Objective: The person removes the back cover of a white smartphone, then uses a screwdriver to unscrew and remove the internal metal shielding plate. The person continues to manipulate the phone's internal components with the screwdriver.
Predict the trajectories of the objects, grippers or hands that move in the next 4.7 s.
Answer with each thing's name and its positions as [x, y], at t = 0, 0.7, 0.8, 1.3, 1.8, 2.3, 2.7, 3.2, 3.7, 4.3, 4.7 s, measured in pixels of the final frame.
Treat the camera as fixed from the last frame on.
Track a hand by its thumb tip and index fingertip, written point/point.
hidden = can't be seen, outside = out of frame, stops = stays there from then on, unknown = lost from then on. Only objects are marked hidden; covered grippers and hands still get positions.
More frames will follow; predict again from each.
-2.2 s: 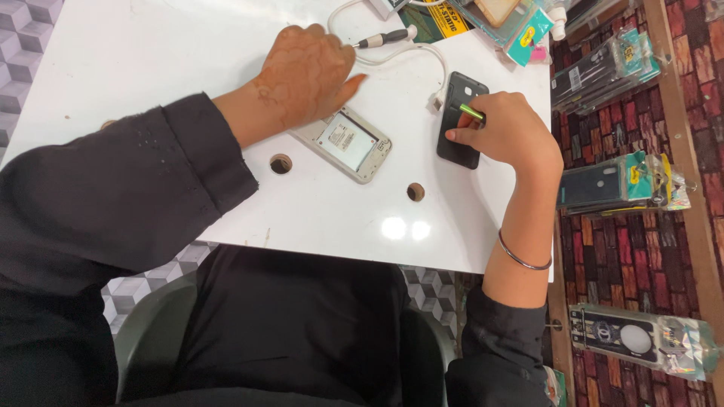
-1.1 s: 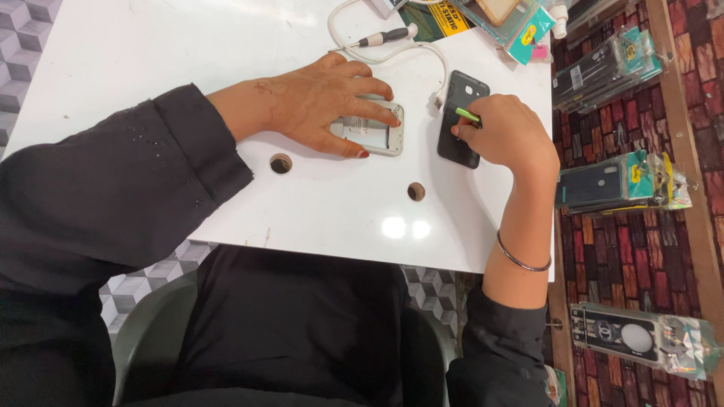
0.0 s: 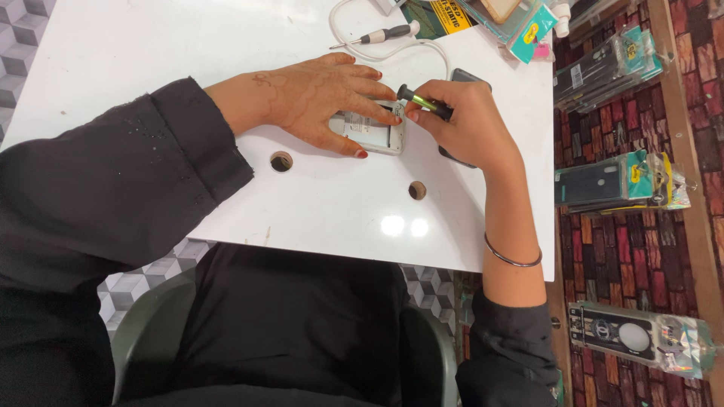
green and black screwdriver: [433, 107] [439, 98] [439, 98] [430, 99] [425, 100] [419, 111] [417, 113] [416, 106] [413, 118] [418, 110] [421, 106]
left hand: [361, 155]/[392, 125] [359, 157]/[391, 108] [359, 156]/[391, 107] [361, 156]/[384, 104] [360, 156]/[378, 107] [363, 156]/[390, 100] [365, 155]/[390, 101] [365, 156]/[385, 100] [365, 153]/[387, 103] [365, 153]/[388, 104] [367, 154]/[377, 107]
right hand: [414, 115]/[415, 105] [414, 112]/[424, 83] [414, 109]/[424, 80] [403, 104]/[415, 77] [402, 106]/[412, 80] [408, 113]/[405, 82] [405, 114]/[403, 95] [402, 104]/[410, 92] [405, 117]/[407, 108] [407, 108]/[412, 96] [406, 104]/[417, 86]

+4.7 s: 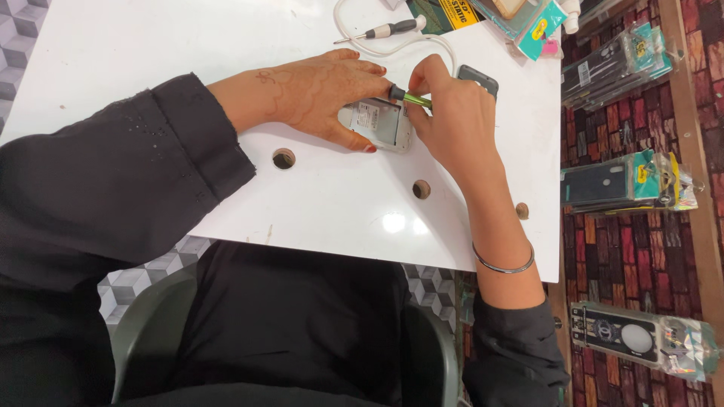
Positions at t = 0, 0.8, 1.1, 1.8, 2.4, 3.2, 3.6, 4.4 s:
green and black screwdriver: [424, 103] [433, 101] [432, 105] [431, 88] [436, 91] [440, 88] [443, 87] [447, 83]
left hand: [370, 151]/[380, 104] [368, 153]/[392, 104] [364, 150]/[386, 104] [367, 150]/[391, 104] [367, 151]/[392, 101] [369, 152]/[393, 98] [366, 151]/[389, 104] [370, 152]/[395, 101]

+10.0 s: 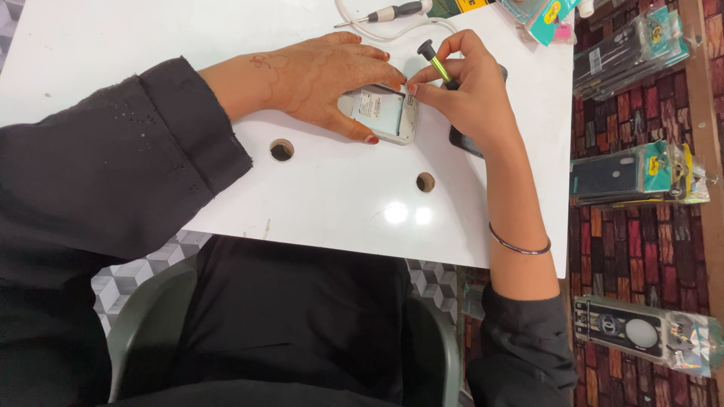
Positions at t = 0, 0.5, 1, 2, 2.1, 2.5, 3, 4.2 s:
green and black screwdriver: [445, 75] [446, 74] [445, 74] [446, 71] [455, 51] [459, 50] [467, 37] [483, 21]
left hand: [370, 142]/[399, 86] [368, 142]/[397, 85] [367, 142]/[398, 85] [365, 139]/[394, 84] [366, 140]/[395, 85] [369, 140]/[396, 86] [368, 141]/[395, 85] [374, 128]/[390, 96]
right hand: [417, 91]/[440, 60] [418, 90]/[442, 58] [415, 89]/[441, 56] [425, 79]/[443, 51] [442, 69]/[457, 28] [460, 68]/outside [486, 24]/[468, 26] [460, 25]/outside

